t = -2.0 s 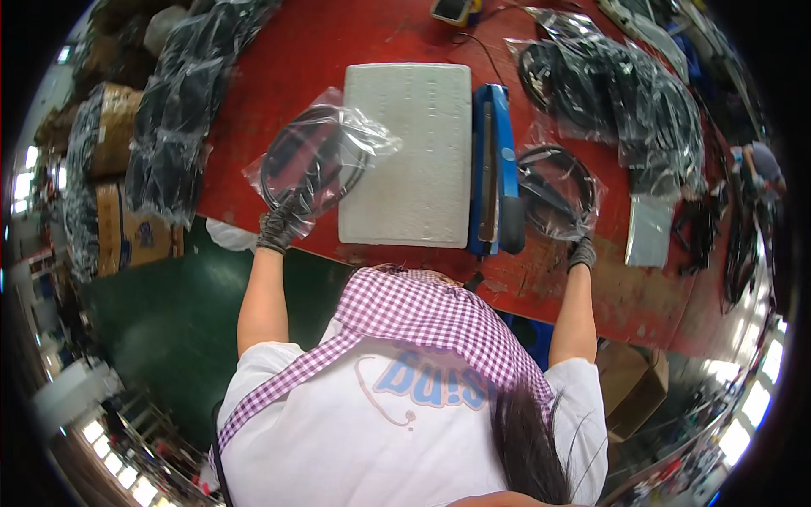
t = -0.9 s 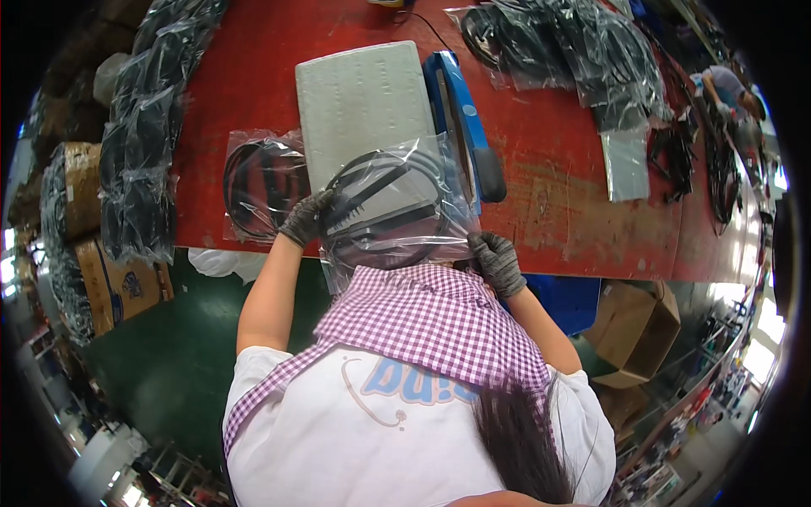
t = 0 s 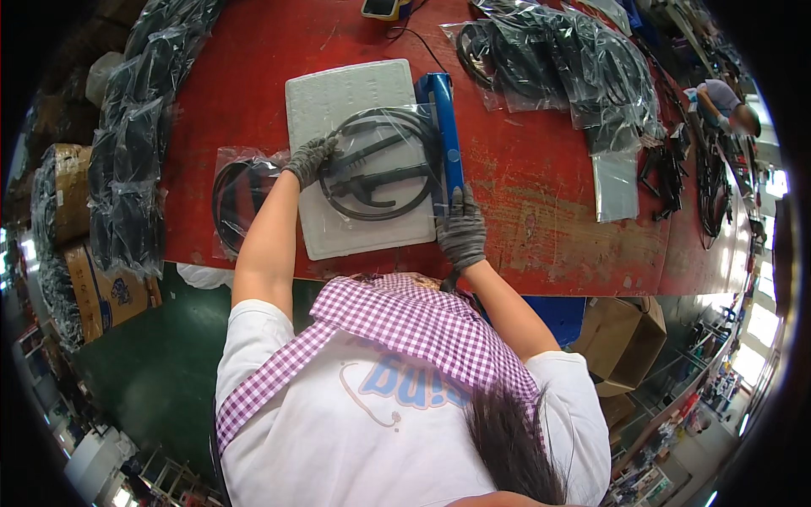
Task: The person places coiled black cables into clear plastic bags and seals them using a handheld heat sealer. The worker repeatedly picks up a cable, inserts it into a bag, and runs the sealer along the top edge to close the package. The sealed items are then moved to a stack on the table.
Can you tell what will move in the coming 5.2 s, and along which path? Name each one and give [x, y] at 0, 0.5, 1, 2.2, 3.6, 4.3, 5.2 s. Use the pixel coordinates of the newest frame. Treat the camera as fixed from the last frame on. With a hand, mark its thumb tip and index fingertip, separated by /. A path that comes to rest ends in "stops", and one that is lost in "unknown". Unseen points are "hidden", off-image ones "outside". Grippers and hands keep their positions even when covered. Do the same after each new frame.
clear bag with coiled black cable: [379, 164] [374, 165] [373, 164] [248, 211] stops
clear bag with coiled black cable: [485, 56] [485, 56] [485, 56] [485, 56] [510, 98] [397, 191] [382, 178]
blue heat sealer: [444, 146] [442, 148] [441, 150] [441, 144] [495, 182] [495, 182] [446, 141]
left hand: [334, 140]/[337, 143] [324, 196]/[327, 196] [378, 193]/[385, 196] [216, 208]/[212, 197] [378, 183]/[424, 203] [338, 176]/[346, 174] [341, 207]/[346, 203]
right hand: [443, 214]/[461, 188] [449, 212]/[458, 193] [450, 211]/[457, 191] [462, 213]/[475, 179] [572, 67]/[565, 94] [466, 232]/[465, 237] [450, 216]/[454, 194]

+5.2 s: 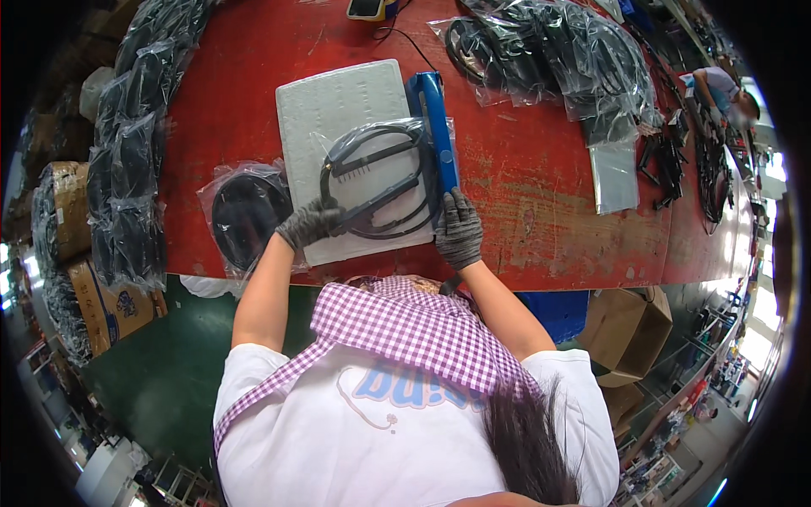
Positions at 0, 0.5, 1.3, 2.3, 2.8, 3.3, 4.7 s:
clear bag with coiled black cable: [378, 181] [377, 179] [380, 176] [250, 220] [258, 208] [246, 215] [246, 215]
clear bag with coiled black cable: [476, 53] [476, 53] [476, 53] [486, 60] [524, 117] [349, 246] [376, 170]
left hand: [337, 213]/[342, 208] [331, 215]/[348, 203] [345, 195]/[343, 193] [269, 251]/[268, 249] [282, 243]/[281, 242] [305, 235]/[338, 237] [321, 187]/[327, 183]
right hand: [447, 217]/[450, 195] [448, 216]/[450, 195] [451, 214]/[459, 186] [528, 86]/[524, 93] [609, 32]/[590, 40] [434, 273]/[434, 289] [445, 218]/[449, 197]

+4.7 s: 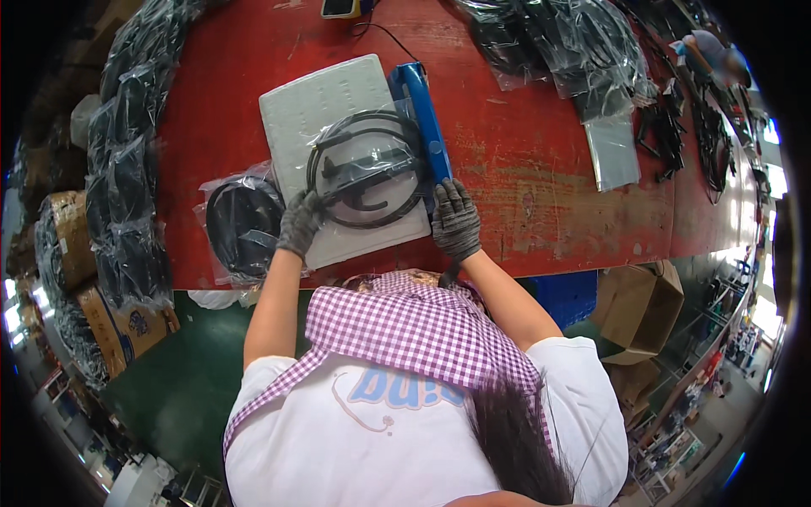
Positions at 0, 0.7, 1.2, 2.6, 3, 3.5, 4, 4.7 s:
clear bag with coiled black cable: [366, 169] [369, 165] [297, 187] [241, 226] stops
clear bag with coiled black cable: [513, 48] [513, 48] [513, 48] [387, 230] [391, 220] [390, 189] [369, 169] [361, 163]
left hand: [313, 192]/[318, 187] [372, 196]/[379, 198] [270, 218]/[269, 211] [304, 221]/[327, 216] [334, 203]/[344, 197] [341, 177]/[344, 174] [316, 167]/[320, 165] [325, 192]/[323, 197]
right hand: [440, 211]/[442, 189] [445, 207]/[445, 182] [517, 92]/[509, 95] [489, 292]/[489, 290] [466, 274]/[465, 271] [457, 138]/[467, 143] [438, 132]/[451, 115] [438, 207]/[440, 184]

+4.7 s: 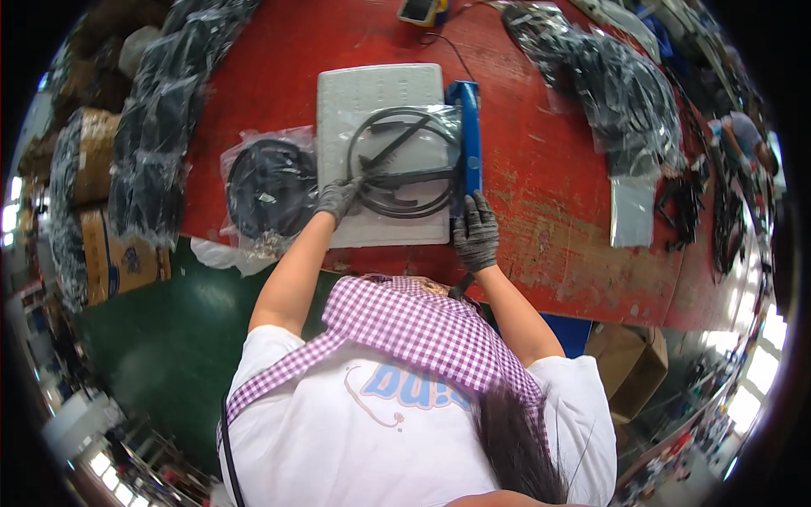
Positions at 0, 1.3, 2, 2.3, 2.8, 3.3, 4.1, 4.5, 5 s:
clear bag with coiled black cable: [402, 162] [396, 186] [288, 185] [298, 185] [280, 145] [274, 49] outside stops
left hand: [361, 179]/[356, 183] [362, 219]/[363, 216] [293, 236]/[307, 240] [279, 233]/[289, 229] [252, 181]/[259, 180] [256, 78]/[270, 75] outside [290, 20]/[299, 21] [274, 173]/[274, 157]
right hand: [463, 220]/[472, 199] [442, 265]/[436, 258] [315, 191]/[328, 190] [320, 230]/[343, 213] [303, 187]/[322, 186] [297, 112]/[318, 114] [285, 151]/[308, 138] [286, 152]/[305, 138] [278, 177]/[288, 175]

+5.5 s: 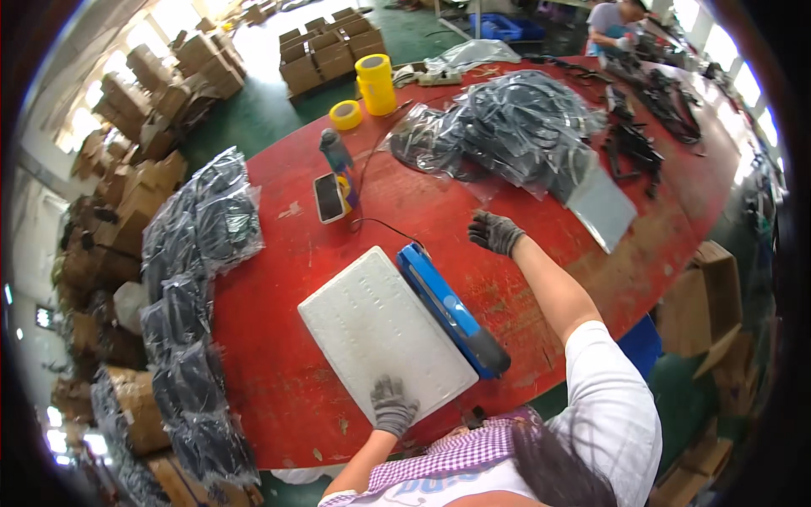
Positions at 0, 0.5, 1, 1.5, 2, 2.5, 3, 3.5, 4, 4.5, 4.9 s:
clear bag with coiled black cable: [428, 142] [426, 149] [433, 164] [435, 191] [430, 190] [469, 226] [525, 289] [545, 318] [548, 316] [533, 469] [433, 419]
left hand: [416, 404]/[395, 379] [430, 416]/[402, 394] [433, 418]/[403, 398] [429, 403]/[402, 384] [437, 406]/[406, 386] [439, 400]/[408, 382] [437, 392]/[408, 377] [431, 397]/[405, 377] [434, 398]/[411, 381] [448, 402]/[492, 396] [379, 402]/[382, 393]
right hand: [480, 210]/[472, 218] [437, 178]/[442, 182] [471, 200]/[476, 198] [471, 186]/[473, 188] [477, 194]/[477, 198] [518, 233]/[520, 239] [567, 316]/[565, 322] [572, 352]/[591, 343] [579, 312]/[576, 316] [568, 467]/[558, 470] [504, 412]/[508, 420]

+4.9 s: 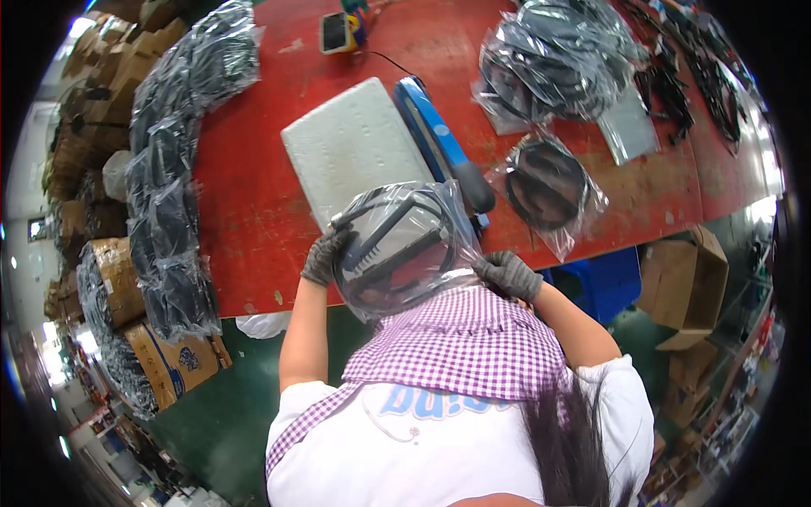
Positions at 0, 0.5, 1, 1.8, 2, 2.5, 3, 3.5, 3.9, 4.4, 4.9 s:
clear bag with coiled black cable: [397, 248] [418, 189] [406, 184] [381, 172] [381, 172] [382, 174] [380, 171] [381, 170] [283, 246] stops
clear bag with coiled black cable: [547, 185] [547, 185] [547, 185] [547, 185] [547, 185] [547, 185] [547, 185] [547, 185] [550, 179] [530, 102] [379, 240]
left hand: [346, 232]/[351, 224] [372, 180]/[373, 179] [363, 177]/[363, 175] [330, 156]/[338, 163] [340, 163]/[342, 165] [348, 205]/[348, 214] [352, 206]/[356, 202] [353, 198]/[353, 195] [295, 265]/[296, 261] [341, 242]/[339, 240] [326, 238]/[334, 229]
right hand: [476, 267]/[478, 279] [501, 169]/[503, 170] [489, 108]/[491, 115] [460, 202]/[461, 175] [458, 203]/[461, 175] [458, 202]/[461, 176] [458, 195]/[463, 171] [568, 234]/[563, 242] [575, 211]/[570, 213] [607, 83]/[592, 56] [465, 244]/[468, 258]

